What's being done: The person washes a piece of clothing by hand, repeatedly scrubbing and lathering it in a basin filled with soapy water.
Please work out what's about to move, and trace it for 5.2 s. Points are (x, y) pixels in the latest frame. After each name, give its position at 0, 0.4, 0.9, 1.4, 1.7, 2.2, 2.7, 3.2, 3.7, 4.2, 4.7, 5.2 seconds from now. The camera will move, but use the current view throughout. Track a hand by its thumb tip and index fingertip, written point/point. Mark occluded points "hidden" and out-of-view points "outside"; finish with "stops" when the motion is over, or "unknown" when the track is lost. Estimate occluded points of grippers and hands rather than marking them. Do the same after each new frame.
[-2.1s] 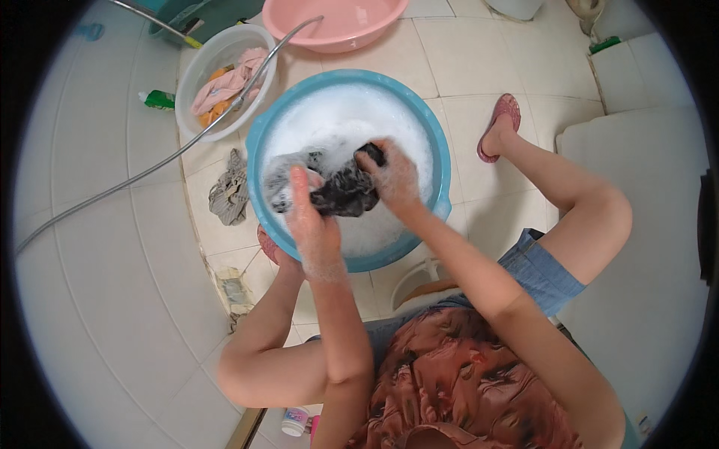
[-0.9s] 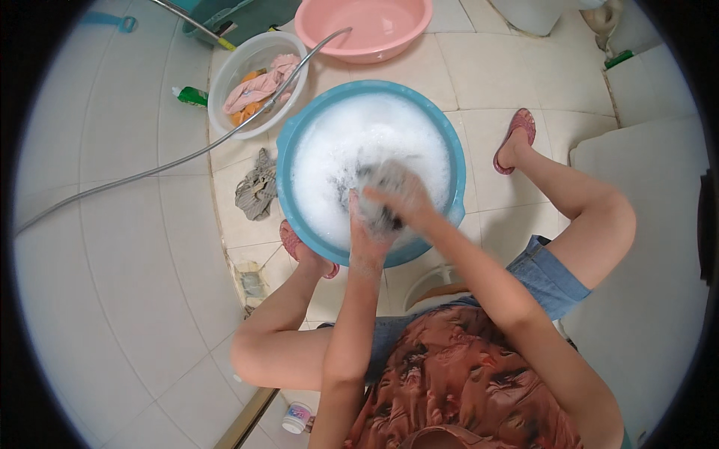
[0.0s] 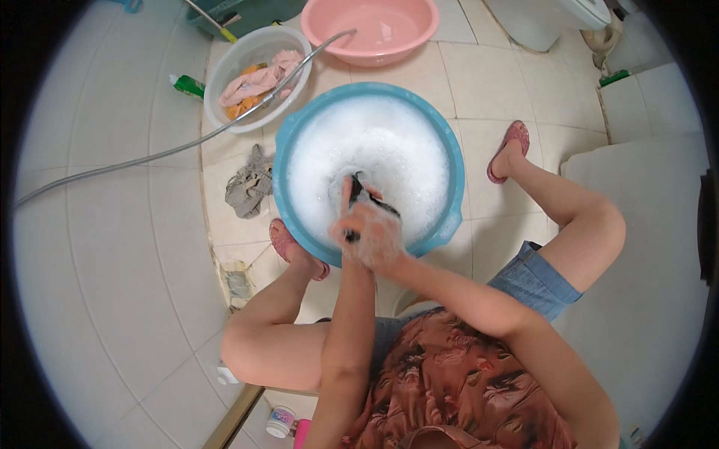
black garment: (364, 204) (398, 190) (371, 194) (370, 200) (398, 185) (397, 206) (394, 215) (394, 210) (395, 210) (390, 201) (387, 202) (376, 208)
left hand: (364, 193)/(369, 182) (376, 179)/(402, 170) (371, 193)/(381, 183) (377, 190)/(389, 185) (402, 180)/(393, 183) (384, 195)/(399, 184) (378, 207)/(386, 189) (375, 189)/(389, 182) (398, 207)/(407, 201) (397, 212)/(388, 190) (358, 188)/(374, 173) (375, 191)/(375, 182)
right hand: (348, 210)/(346, 208) (403, 158)/(393, 150) (365, 200)/(374, 187) (366, 216)/(377, 209) (416, 168)/(417, 172) (396, 219)/(390, 197) (367, 230)/(371, 219) (381, 182)/(388, 178) (389, 199)/(393, 177) (375, 231)/(371, 200) (387, 204)/(387, 180) (364, 202)/(362, 190)

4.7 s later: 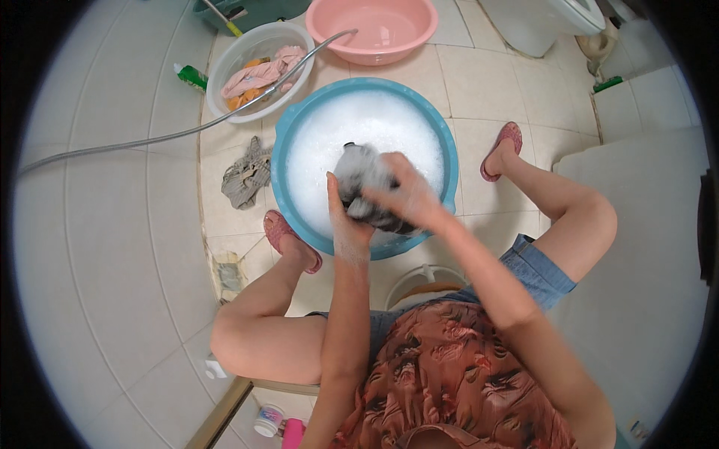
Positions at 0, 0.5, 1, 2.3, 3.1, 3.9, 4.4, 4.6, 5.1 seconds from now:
black garment: (370, 193) (359, 200) (359, 195) (392, 172) (391, 191) (379, 186) (399, 196) (393, 203) (386, 197)
left hand: (340, 180)/(356, 165) (357, 183)/(357, 174) (309, 171)/(351, 149) (411, 163)/(403, 155) (368, 173)/(376, 156) (399, 156)/(402, 163) (418, 177)/(427, 174) (382, 171)/(395, 159) (374, 169)/(384, 169)
right hand: (369, 194)/(369, 171) (346, 193)/(344, 182) (349, 209)/(355, 178) (415, 151)/(409, 154) (376, 163)/(394, 155) (404, 152)/(413, 161) (418, 175)/(416, 149) (398, 226)/(385, 200) (380, 196)/(394, 182)

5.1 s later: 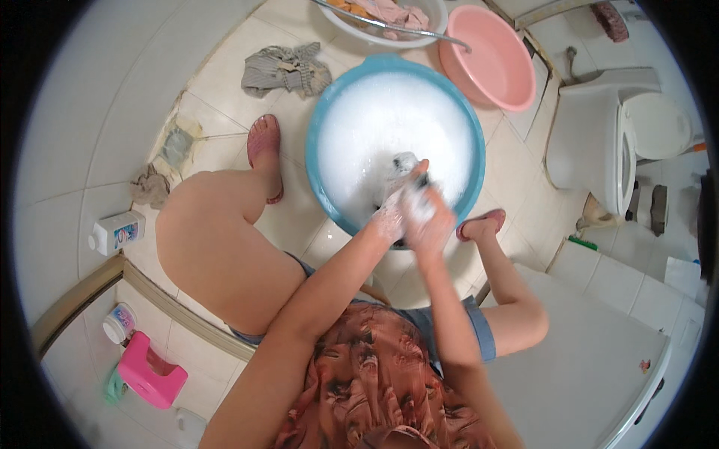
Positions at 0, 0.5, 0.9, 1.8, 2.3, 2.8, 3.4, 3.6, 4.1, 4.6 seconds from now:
black garment: (410, 193) (428, 205) (430, 181) (387, 190) (391, 173) (438, 158) (491, 143) (480, 127) (417, 159) (432, 172)
left hand: (419, 165)/(425, 171) (439, 169)/(447, 178) (399, 138)/(394, 132) (387, 159)/(391, 156) (406, 202)/(409, 171) (426, 139)/(419, 114) (425, 95)/(405, 61) (439, 19)/(456, 33) (419, 137)/(431, 131) (432, 135)/(438, 138)
right hand: (411, 189)/(425, 187) (454, 173)/(453, 178) (479, 178)/(474, 168) (378, 207)/(380, 186) (390, 178)/(405, 170) (471, 157)/(471, 145) (586, 148)/(578, 116) (557, 164)/(556, 127) (382, 170)/(385, 155) (436, 124)/(432, 119)

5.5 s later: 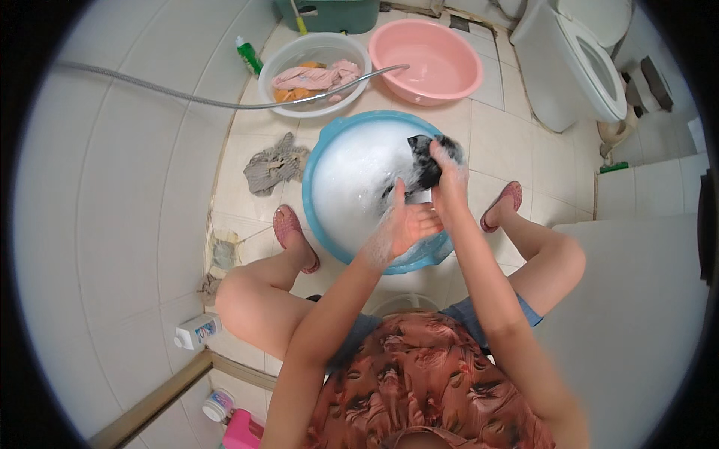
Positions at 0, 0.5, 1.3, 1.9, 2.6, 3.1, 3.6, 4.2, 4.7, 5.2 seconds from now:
black garment: (427, 165) (393, 201) (403, 181) (386, 192) (383, 191) (401, 196) (402, 210) (386, 212) (395, 205) (397, 204)
left hand: (389, 175)/(426, 182) (382, 168)/(398, 168) (385, 141)/(389, 146) (395, 184)/(406, 185) (406, 196)/(409, 188) (395, 182)/(404, 178) (393, 191)/(405, 191) (381, 220)/(374, 196) (398, 188)/(406, 183) (372, 184)/(394, 179)
right hand: (430, 146)/(430, 144) (385, 198)/(393, 182) (432, 172)/(423, 169) (385, 203)/(393, 197) (371, 214)/(381, 213) (413, 161)/(418, 173) (406, 207)/(410, 181) (356, 232)/(365, 228) (403, 195)/(404, 185) (393, 216)/(400, 187)

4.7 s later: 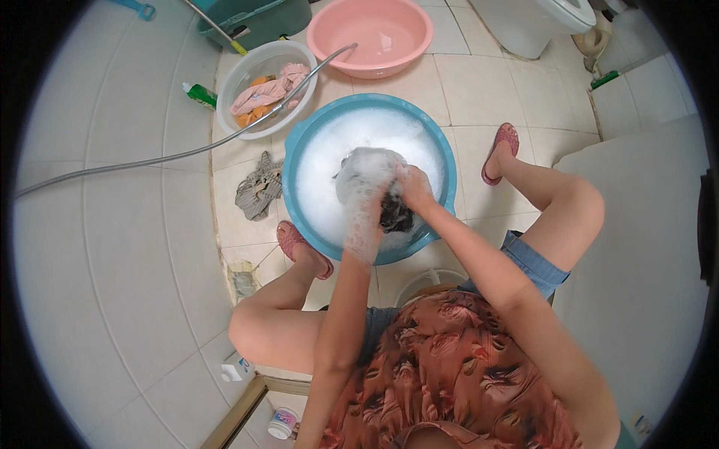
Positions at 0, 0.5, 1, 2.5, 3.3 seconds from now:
black garment: (382, 191) (381, 190) (376, 188) (386, 174) (419, 175)
left hand: (375, 174)/(384, 166) (348, 178)/(372, 165) (364, 173)/(367, 164) (322, 180)/(325, 169) (377, 182)/(375, 190)
right hand: (389, 176)/(389, 166) (380, 205)/(375, 174) (370, 158)/(377, 148) (442, 117)/(437, 116) (418, 152)/(418, 156)

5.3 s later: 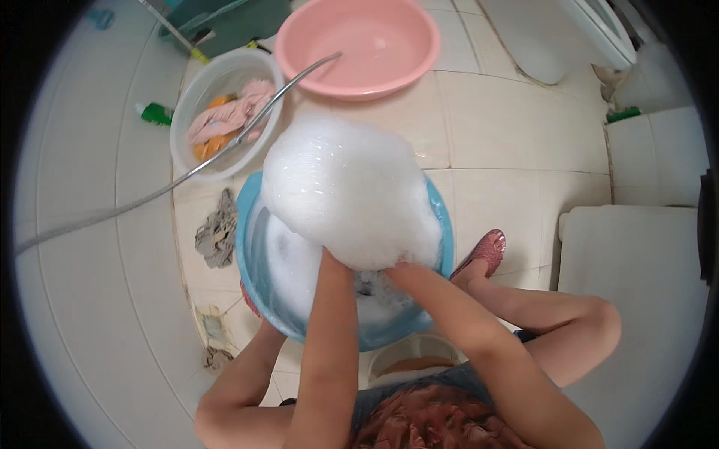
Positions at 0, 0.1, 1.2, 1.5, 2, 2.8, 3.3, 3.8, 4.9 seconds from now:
left hand: (317, 176)/(318, 164) (349, 152)/(346, 139) (487, 143)/(480, 136) (482, 154)/(486, 144) (275, 260)/(266, 249) (464, 152)/(463, 132) (492, 130)/(488, 117) (470, 137)/(471, 141) (298, 191)/(302, 180)
right hand: (341, 231)/(339, 225) (360, 214)/(357, 207) (468, 160)/(462, 127) (479, 157)/(471, 136) (338, 283)/(320, 274) (483, 170)/(481, 154) (497, 138)/(482, 124) (448, 147)/(444, 134) (407, 194)/(398, 180)

